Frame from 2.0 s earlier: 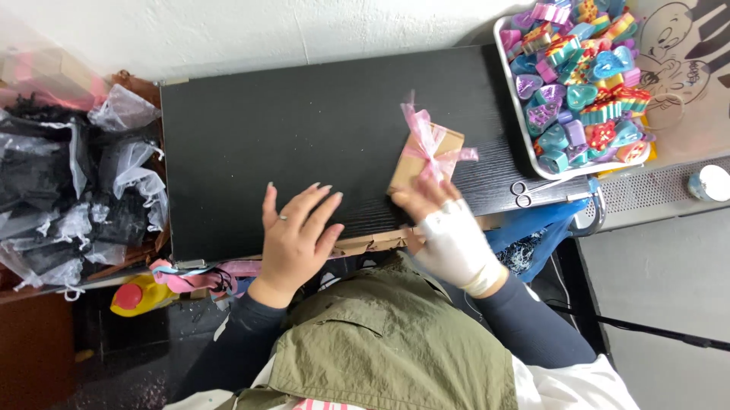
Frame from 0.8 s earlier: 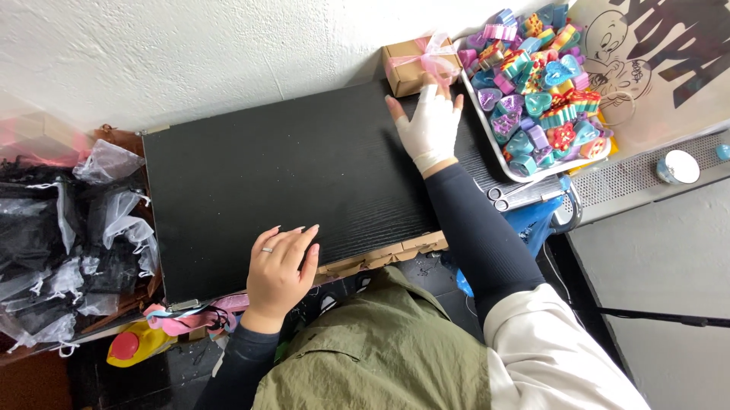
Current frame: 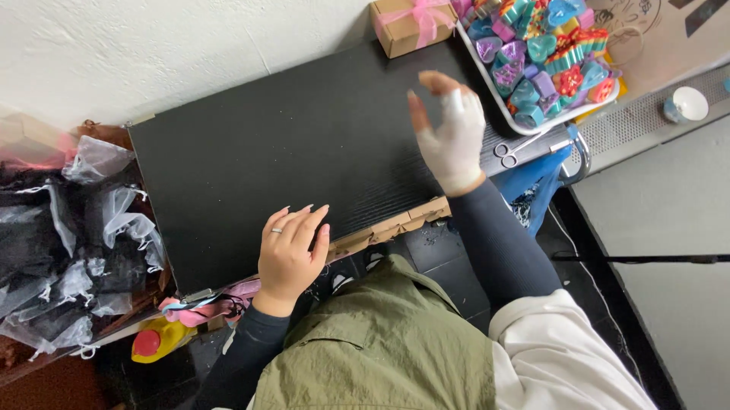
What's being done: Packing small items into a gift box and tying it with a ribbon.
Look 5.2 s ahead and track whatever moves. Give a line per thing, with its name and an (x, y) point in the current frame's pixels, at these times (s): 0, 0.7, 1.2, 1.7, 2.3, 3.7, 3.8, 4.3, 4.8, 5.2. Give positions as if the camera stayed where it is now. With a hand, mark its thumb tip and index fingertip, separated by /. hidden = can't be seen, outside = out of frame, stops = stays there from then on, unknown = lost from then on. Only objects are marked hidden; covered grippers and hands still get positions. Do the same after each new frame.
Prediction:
plain cardboard box with hinged lid: hidden hidden hidden (481, 248) (425, 213) (360, 194) (361, 194) (358, 192) stops
bunch of blue and white shredded paper: hidden hidden hidden hidden hidden hidden hidden (561, 213) (458, 189) (345, 216)
left hand: (325, 225)/(324, 208) (332, 223)/(335, 212) (327, 222)/(326, 210) (330, 234)/(325, 222) (385, 298)/(391, 232) (340, 208)/(329, 174) (341, 207)/(330, 172) (339, 207)/(328, 171) (341, 210)/(330, 174) (322, 210)/(327, 184)
right hand: (413, 96)/(427, 77) (411, 215)/(436, 196) (422, 223)/(428, 213) (518, 287)/(490, 213) (467, 273)/(435, 189) (527, 218)/(535, 197) (533, 216)/(546, 195) (548, 205)/(580, 199) (495, 177)/(492, 136) (364, 228)/(345, 181)

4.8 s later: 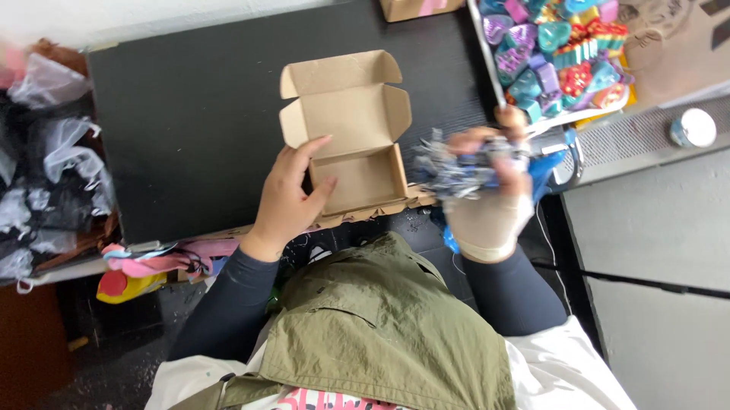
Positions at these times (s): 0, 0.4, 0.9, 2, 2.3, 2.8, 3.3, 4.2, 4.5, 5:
bunch of blue and white shredded paper: (462, 169) (338, 183) (348, 189) (355, 183) (356, 185) (353, 182) (356, 184) (357, 182) stops
left hand: (334, 178)/(327, 137) (313, 175)/(322, 148) (347, 229)/(339, 212) (352, 231)/(342, 192) (355, 224)/(342, 209) (355, 221)/(345, 211) (355, 220)/(345, 209) (356, 217)/(345, 208) (353, 213)/(338, 209) (358, 227)/(337, 206)
right hand: (503, 161)/(506, 117) (356, 200)/(343, 145) (366, 244)/(357, 184) (391, 220)/(396, 168) (381, 187)/(409, 135) (364, 246)/(359, 187) (370, 230)/(380, 186) (399, 226)/(408, 190) (381, 245)/(364, 186) (388, 255)/(361, 189)

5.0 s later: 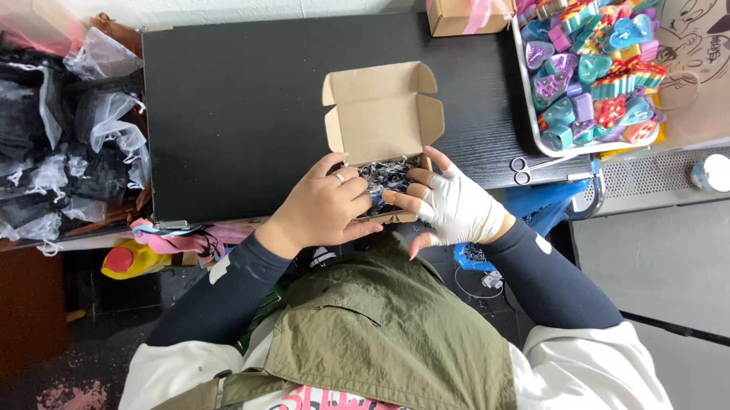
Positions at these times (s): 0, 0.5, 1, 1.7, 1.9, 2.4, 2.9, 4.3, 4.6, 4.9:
bunch of blue and white shredded paper: (386, 181) (378, 185) (378, 183) (388, 178) (376, 188) (390, 182) (380, 183) (388, 181) (396, 171) (396, 171)
left hand: (380, 228)/(361, 205) (376, 219)/(356, 197) (364, 217)/(359, 207) (364, 216)/(368, 208) (363, 216)/(362, 207) (370, 220)/(367, 209) (368, 213)/(362, 208) (369, 212)/(353, 209) (371, 214)/(366, 193) (373, 220)/(367, 195)
right hand: (407, 258)/(388, 192) (399, 258)/(378, 186) (346, 229)/(351, 157) (336, 234)/(351, 167) (339, 227)/(354, 168) (346, 248)/(358, 163) (388, 233)/(400, 162) (391, 214)/(408, 179) (387, 214)/(405, 188) (374, 219)/(380, 201)

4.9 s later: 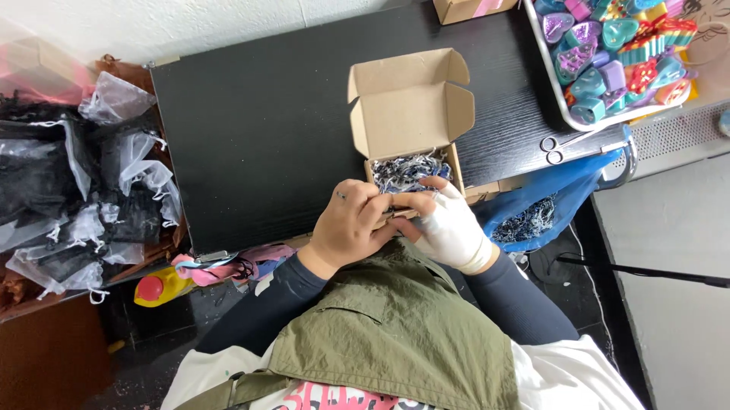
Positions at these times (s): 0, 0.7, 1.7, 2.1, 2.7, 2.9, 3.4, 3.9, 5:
plain cardboard box with hinged lid: (412, 164) (449, 139) (461, 129) stops
lavender heart-shaped piece: (614, 76) (614, 76) (640, 87) (643, 74) (636, 75) (634, 75) (627, 76) stops
purple glittery tree-shaped piece: (575, 59) (575, 59) (575, 59) (575, 59) (582, 64) (584, 61) (507, 179) (382, 205) (369, 206)
left hand: (398, 221)/(389, 198) (418, 194)/(408, 187) (417, 189)/(407, 157) (418, 192)/(409, 156) (418, 195)/(404, 156) (418, 196)/(401, 154) (422, 198)/(425, 180) (379, 178)/(414, 173) (404, 216)/(393, 169)
right hand: (399, 221)/(403, 203) (630, 88)/(676, 66) (632, 98)/(667, 66) (638, 104)/(647, 64) (578, 78)/(618, 28) (582, 73)/(622, 28) (529, 205)/(573, 141) (551, 56)/(579, 31) outside

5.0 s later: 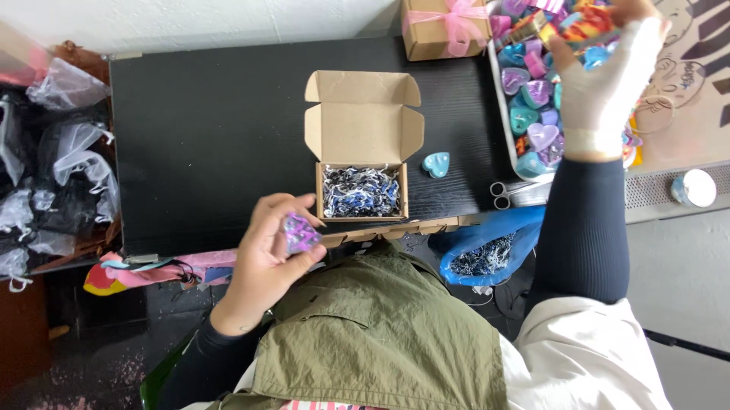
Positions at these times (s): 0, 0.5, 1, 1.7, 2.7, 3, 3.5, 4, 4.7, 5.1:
plain cardboard box with hinged lid: (362, 177) (362, 177) (362, 177) (371, 180) (378, 165) (380, 163) (382, 160) (383, 159) (383, 158) (389, 157)
purple glittery tree-shaped piece: (299, 233) (263, 207) (270, 201) stops
red and yellow tree-shaped piece: (586, 25) (416, 218) (362, 231) (243, 220) (242, 207) stops
black organza drawstring pouch: hidden hidden hidden hidden hidden hidden hidden (67, 187) (106, 210) (328, 222)
left hand: (322, 250)/(312, 203) (281, 218)/(258, 188) (311, 239)/(297, 208) (234, 227)/(228, 204) (39, 174)/(52, 157) (41, 162)/(19, 148) outside (87, 201)/(62, 176) (66, 209)/(78, 224) (298, 235)/(290, 225)
right hand: (550, 60)/(605, 14) (390, 246)/(393, 192) (352, 249)/(363, 222) (342, 224)/(342, 204) (348, 204)/(352, 205) (349, 202)/(354, 203) (350, 205)/(350, 207) (347, 203)/(348, 207) (350, 205)/(351, 211) (327, 236)/(336, 182)

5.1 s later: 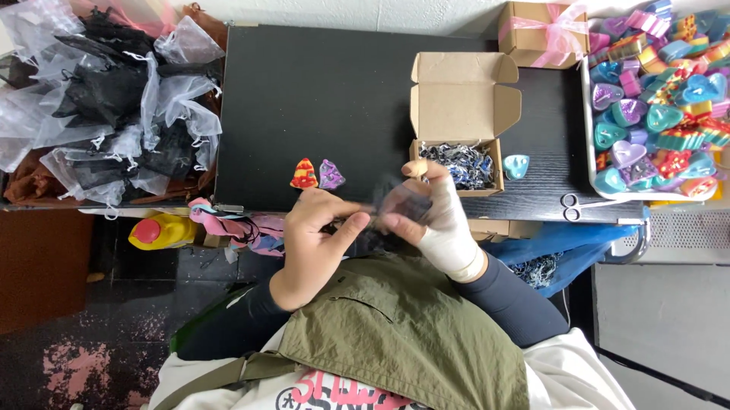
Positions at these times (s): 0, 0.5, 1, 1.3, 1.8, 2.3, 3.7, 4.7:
light blue heart-shaped piece: (516, 166) (516, 166) (511, 168) (589, 149) hidden hidden hidden hidden
black organza drawstring pouch: (394, 208) (402, 222) (397, 238) (402, 237) (403, 240) (427, 254) (383, 259) (312, 231)
left hand: (365, 215)/(357, 204) (378, 228)/(371, 224) (375, 234)/(364, 235) (382, 238)/(377, 237) (381, 239)/(376, 240) (402, 230)/(405, 229) (368, 224)/(390, 206) (315, 245)/(300, 217)
right hand: (388, 222)/(408, 171) (394, 236)/(431, 220) (504, 181)/(520, 146) (573, 154)/(601, 130) (712, 76)/outside (515, 176)/(529, 169) (411, 251)/(408, 217) (332, 194)/(329, 151)

